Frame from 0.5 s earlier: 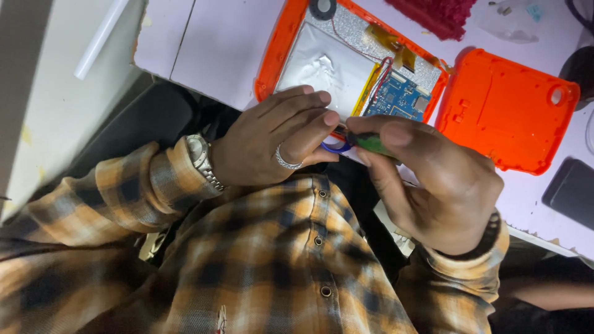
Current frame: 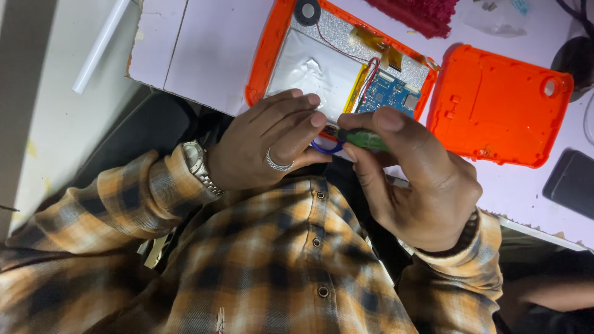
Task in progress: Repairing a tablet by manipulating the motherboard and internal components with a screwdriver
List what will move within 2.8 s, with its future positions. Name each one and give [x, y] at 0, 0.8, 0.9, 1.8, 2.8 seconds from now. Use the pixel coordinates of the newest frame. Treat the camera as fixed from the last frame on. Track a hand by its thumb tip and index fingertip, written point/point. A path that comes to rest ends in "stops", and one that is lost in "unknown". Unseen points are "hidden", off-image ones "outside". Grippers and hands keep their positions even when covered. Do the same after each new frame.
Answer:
opened orange tablet with exposed battery and motherboard: [341, 83] [338, 82] [338, 83] [335, 106] [337, 105]
green-handled screwdriver: [360, 138] [504, 131] [536, 148] hidden hidden
left hand: [336, 154]/[319, 122] [337, 156]/[318, 125] [335, 155]/[317, 127] [298, 129]/[298, 76] [301, 147]/[283, 87]
right hand: [351, 144]/[383, 113] [522, 140]/[509, 114] [530, 147]/[570, 134] [320, 238]/[307, 226] [342, 183]/[330, 200]

